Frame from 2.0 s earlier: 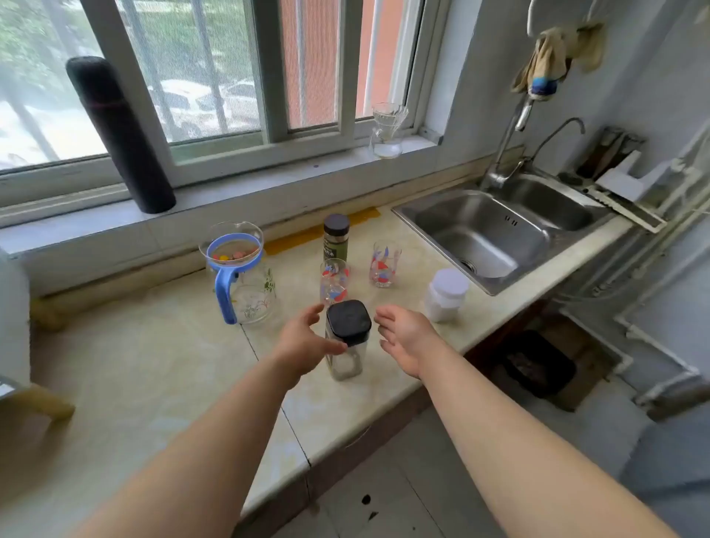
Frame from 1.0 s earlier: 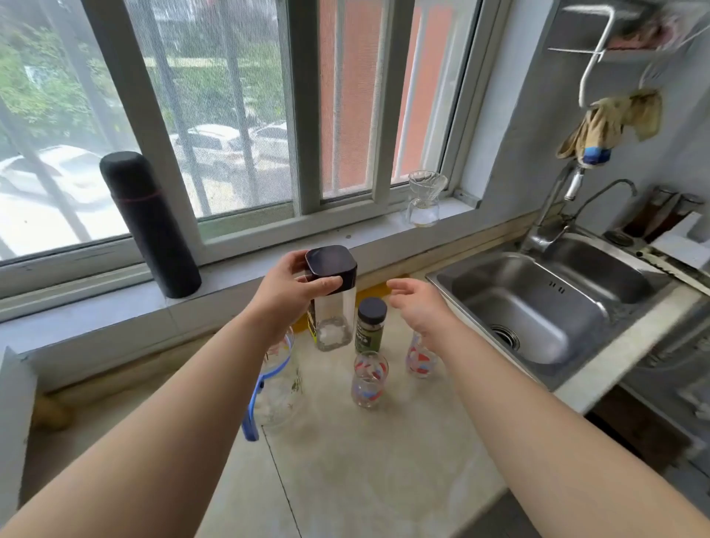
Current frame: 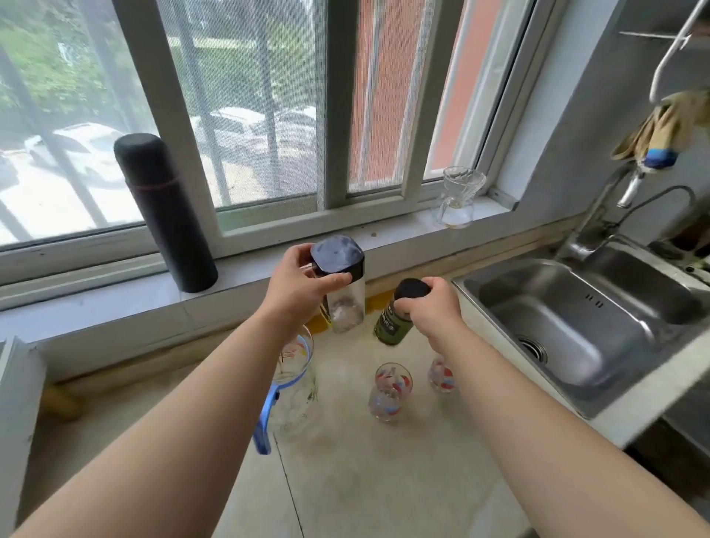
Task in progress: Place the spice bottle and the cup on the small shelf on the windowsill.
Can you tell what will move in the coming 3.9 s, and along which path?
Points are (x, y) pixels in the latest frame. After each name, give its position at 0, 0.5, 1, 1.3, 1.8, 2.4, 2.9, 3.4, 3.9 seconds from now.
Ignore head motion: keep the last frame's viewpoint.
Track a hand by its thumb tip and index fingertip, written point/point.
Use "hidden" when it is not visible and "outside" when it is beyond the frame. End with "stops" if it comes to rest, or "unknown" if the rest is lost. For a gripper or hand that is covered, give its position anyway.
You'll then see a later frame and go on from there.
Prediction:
square clear spice jar with black lid: (341, 285) (257, 310) outside outside outside outside outside outside outside
round green-label spice bottle: (398, 313) (396, 322) (25, 500) outside outside outside outside outside outside
left hand: (350, 278)/(324, 248) (264, 294)/(216, 245) outside outside outside outside outside outside outside
right hand: (396, 301)/(422, 279) (387, 272)/(426, 232) (37, 382)/(89, 339) outside outside outside outside outside outside

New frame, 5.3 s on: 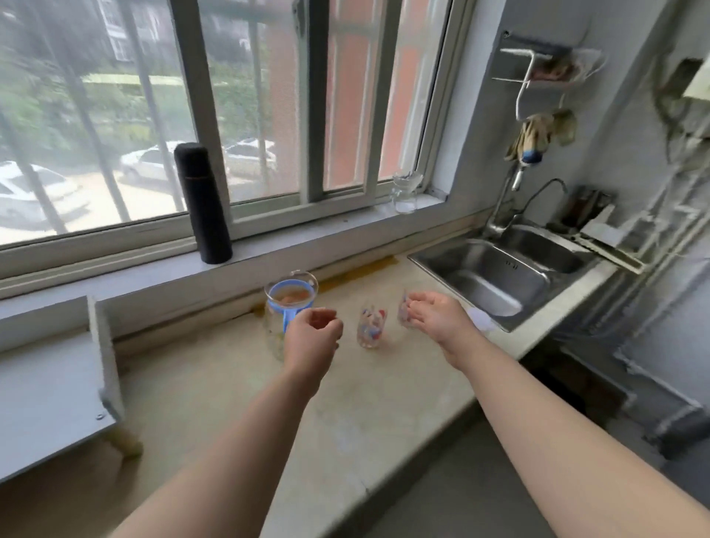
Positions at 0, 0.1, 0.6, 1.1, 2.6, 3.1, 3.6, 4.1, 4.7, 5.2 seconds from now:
white-lidded plastic jar: (479, 322) (480, 322) (484, 322) (474, 330) (209, 343) (175, 338) outside outside outside outside
glass pitcher with blue handle: (288, 313) (288, 313) (288, 313) (288, 313) (293, 315) (271, 302) (98, 268) outside outside outside
left hand: (338, 325)/(339, 317) (378, 326)/(377, 317) (453, 341)/(440, 327) (451, 352)/(432, 333) (233, 358)/(193, 336) (204, 351)/(160, 329) (13, 371)/outside outside outside outside
right hand: (408, 312)/(403, 309) (448, 312)/(443, 312) (479, 323)/(489, 307) (463, 333)/(474, 310) (292, 318)/(288, 328) (282, 284)/(268, 299) (107, 237)/(100, 263) outside outside outside

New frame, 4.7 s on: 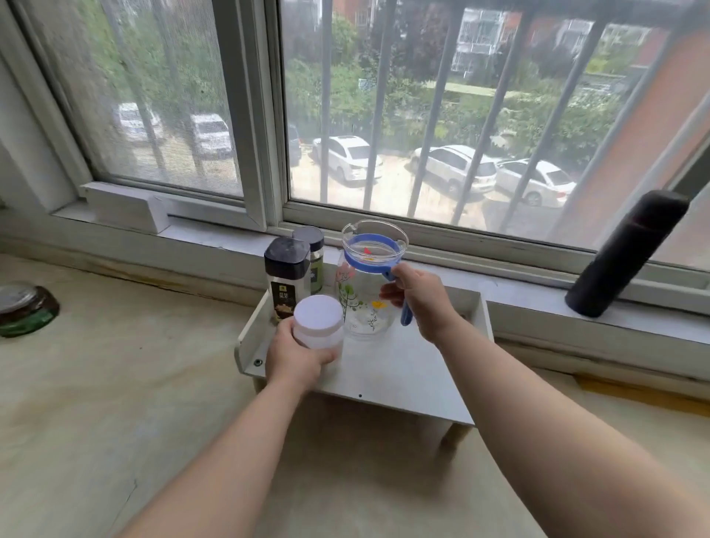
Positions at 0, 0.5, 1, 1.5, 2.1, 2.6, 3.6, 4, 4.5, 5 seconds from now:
white-lidded plastic jar: (318, 331) (324, 332) (325, 324) (336, 304) (338, 285) hidden hidden hidden hidden hidden
glass pitcher with blue handle: (369, 278) (367, 278) (371, 278) (396, 288) stops
left hand: (337, 349)/(302, 319) (342, 352)/(310, 320) (340, 343)/(308, 314) (346, 320)/(321, 314) (341, 309)/(338, 309) (376, 283)/(377, 275) outside outside outside outside
right hand: (394, 273)/(383, 282) (395, 272)/(389, 284) (402, 265)/(395, 271) (428, 277)/(425, 284) (414, 277)/(410, 281) (459, 282)/(456, 293) outside outside outside outside

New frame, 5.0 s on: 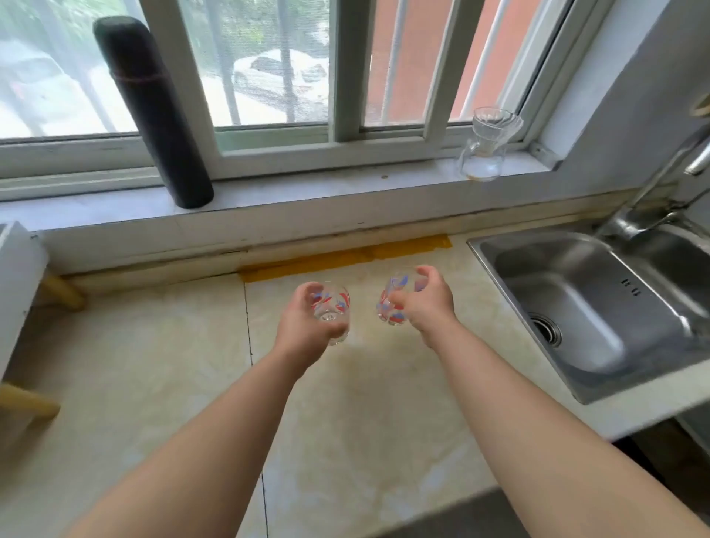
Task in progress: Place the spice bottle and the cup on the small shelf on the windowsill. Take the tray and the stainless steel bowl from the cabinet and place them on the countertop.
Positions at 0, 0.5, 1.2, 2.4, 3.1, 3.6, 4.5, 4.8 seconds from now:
drinking glass with red and blue pattern: (331, 314) (85, 300) outside outside outside outside outside outside
drinking glass with red and blue pattern: (399, 300) (222, 254) outside outside outside outside stops
left hand: (348, 326)/(327, 287) (113, 311)/(44, 274) outside outside outside outside (17, 434)/(37, 410) outside
right hand: (390, 296)/(416, 266) (203, 258)/(241, 209) outside outside outside outside/(2, 195) (209, 391)/(240, 330) (333, 521)/(344, 467)

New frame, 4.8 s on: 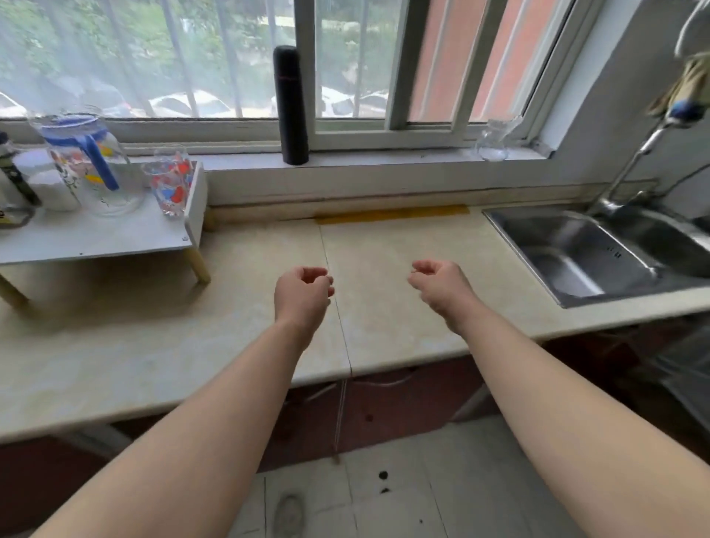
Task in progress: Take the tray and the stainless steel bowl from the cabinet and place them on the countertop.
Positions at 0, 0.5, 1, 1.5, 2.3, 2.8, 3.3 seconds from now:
red cabinet door with white inner side: (408, 404) (408, 404) (408, 404) (417, 403) (493, 467) (557, 501) (576, 481)
left hand: (322, 282)/(327, 275) (344, 375)/(349, 370) (331, 408)/(332, 396) (331, 407)/(333, 396) (466, 468)/(474, 463) (557, 460)/(565, 434) (576, 443)/(603, 428)
right hand: (409, 277)/(411, 268) (430, 380)/(420, 371) (400, 399)/(403, 387) (402, 405)/(392, 385) (519, 499)/(506, 488) (592, 522)/(592, 509) (671, 522)/(656, 507)

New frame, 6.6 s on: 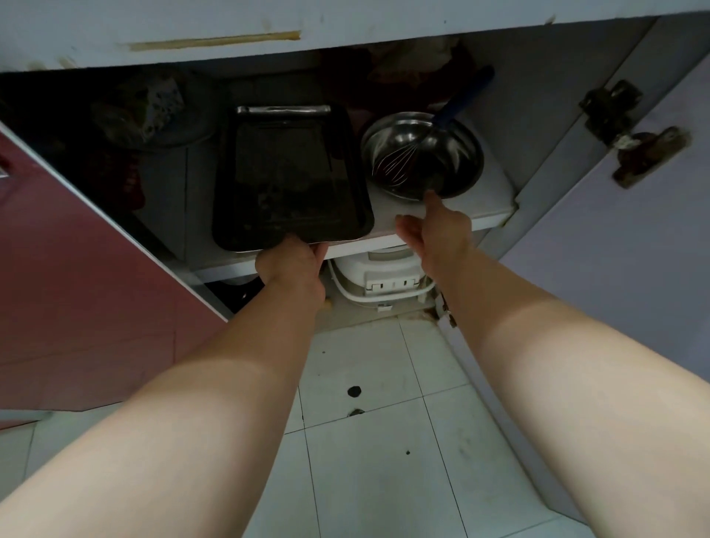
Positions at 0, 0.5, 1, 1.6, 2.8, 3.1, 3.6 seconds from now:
stainless steel bowl with whisk: (422, 156) (430, 166) (478, 225) (693, 450) hidden hidden hidden
right hand: (422, 199)/(413, 207) (444, 200)/(434, 203) (517, 269)/(493, 270) outside/(655, 454) unknown

